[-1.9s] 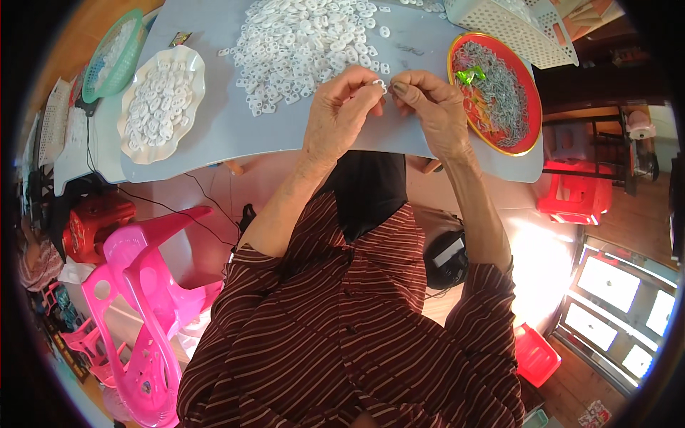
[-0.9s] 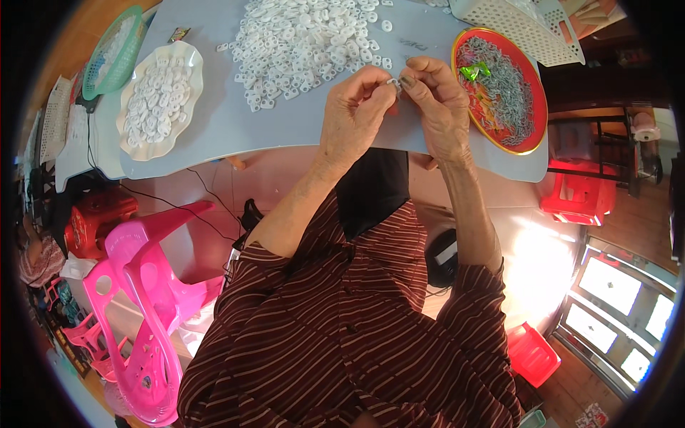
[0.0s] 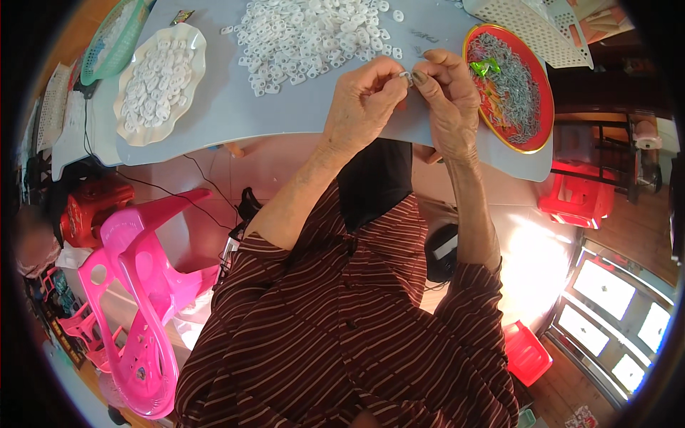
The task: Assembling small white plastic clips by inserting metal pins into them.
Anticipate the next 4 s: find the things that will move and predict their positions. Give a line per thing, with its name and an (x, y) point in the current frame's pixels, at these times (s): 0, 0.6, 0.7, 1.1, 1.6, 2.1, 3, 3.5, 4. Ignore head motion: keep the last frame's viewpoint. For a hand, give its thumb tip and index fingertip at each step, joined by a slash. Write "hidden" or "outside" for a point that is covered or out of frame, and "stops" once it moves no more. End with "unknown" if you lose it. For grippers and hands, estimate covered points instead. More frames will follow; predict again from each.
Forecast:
white plastic clip base: (407, 77) (406, 78) (406, 78) (405, 76) (405, 75) (411, 75) (420, 75) (413, 72) (414, 71)
left hand: (403, 79)/(401, 87) (403, 81)/(402, 89) (403, 81)/(402, 89) (402, 82)/(401, 90) (403, 80)/(401, 88) (407, 79)/(408, 84) (376, 60)/(380, 52) (357, 40)/(367, 29) (397, 40)/(401, 51)
right hand: (417, 77)/(423, 55) (419, 76)/(428, 51) (419, 75)/(428, 51) (415, 75)/(426, 54) (417, 74)/(412, 71) (424, 69)/(415, 73) (425, 69)/(418, 70) (419, 72)/(409, 69) (420, 72)/(417, 52)

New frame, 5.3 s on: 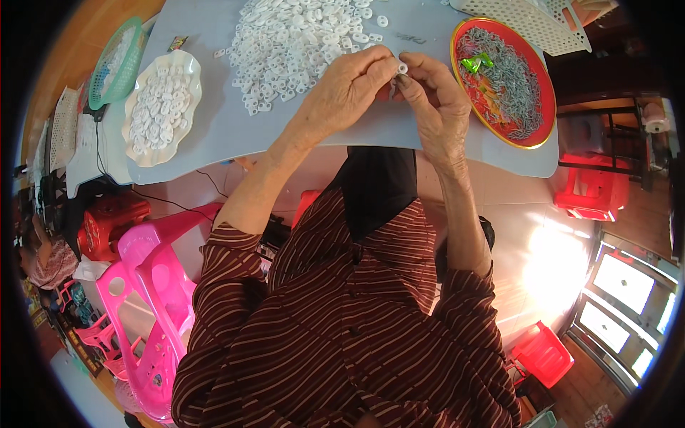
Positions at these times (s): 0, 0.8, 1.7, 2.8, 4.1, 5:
white oval plastic clip cover: (401, 67) (398, 71) (393, 83) hidden hidden hidden
left hand: (396, 64)/(394, 78) (391, 67)/(386, 77) (385, 74)/(376, 88) (388, 92)/(388, 102) (393, 95)/(394, 106) (365, 72)/(376, 69)
right hand: (401, 80)/(403, 58) (398, 83)/(399, 63) (384, 95)/(391, 78) outside (400, 8)/(398, 2) (385, 57)/(390, 56)

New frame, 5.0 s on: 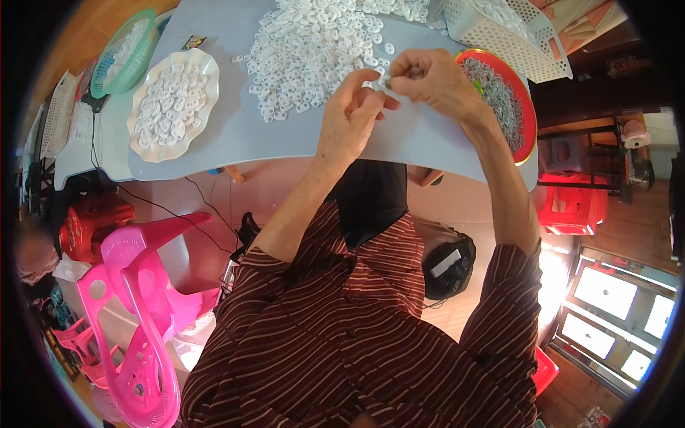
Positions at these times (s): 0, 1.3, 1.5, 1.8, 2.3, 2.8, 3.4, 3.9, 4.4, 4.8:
white plastic clip base: (383, 81) (389, 108) (387, 110) (389, 114) (390, 113) (391, 115) (392, 115) (393, 115) (393, 113) (389, 111)
left hand: (377, 93)/(386, 91) (383, 108)/(386, 121) (384, 107)/(384, 123) (383, 111)/(381, 129) (387, 114)/(383, 129) (387, 116)/(379, 131) (388, 119)/(382, 130) (388, 120)/(385, 129) (385, 119)/(386, 120) (370, 68)/(378, 61)
right hand: (395, 81)/(398, 80) (409, 102)/(397, 100) (405, 106)/(393, 104) (399, 110)/(392, 107) (401, 108)/(402, 102) (399, 113)/(405, 100) (402, 109)/(397, 112) (400, 111)/(397, 116) stops

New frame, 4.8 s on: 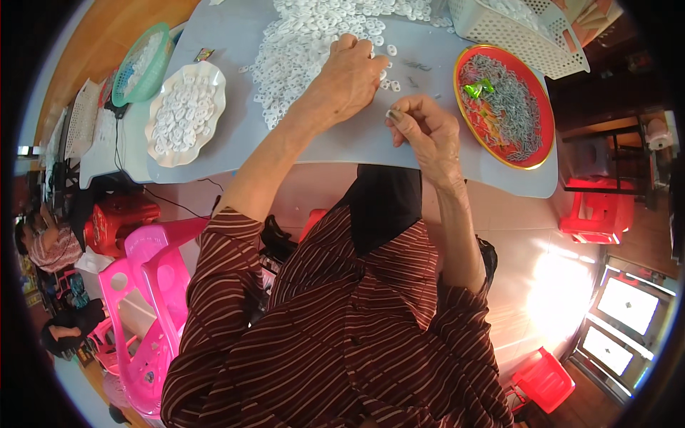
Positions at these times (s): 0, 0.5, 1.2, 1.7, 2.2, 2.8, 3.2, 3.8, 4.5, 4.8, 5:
white plastic clip base: (390, 113) (389, 115) (406, 104) (409, 105) (400, 108) (403, 106) stops
white oval plastic clip cover: hidden hidden (390, 101) (394, 88) (395, 91) (397, 96) (398, 94) (401, 93) (403, 94) stops
left hand: (371, 72)/(379, 64) (379, 80)/(379, 74) (383, 100)/(392, 101) (385, 86)/(388, 83) (394, 80)/(397, 83) (396, 85)/(397, 90) (398, 83)/(400, 85) (403, 83)/(401, 86) stops
right hand: (395, 113)/(394, 114) (393, 115)/(394, 116) (415, 104)/(409, 103) (413, 105)/(411, 96) (405, 107)/(410, 91) (407, 107)/(412, 89) stops

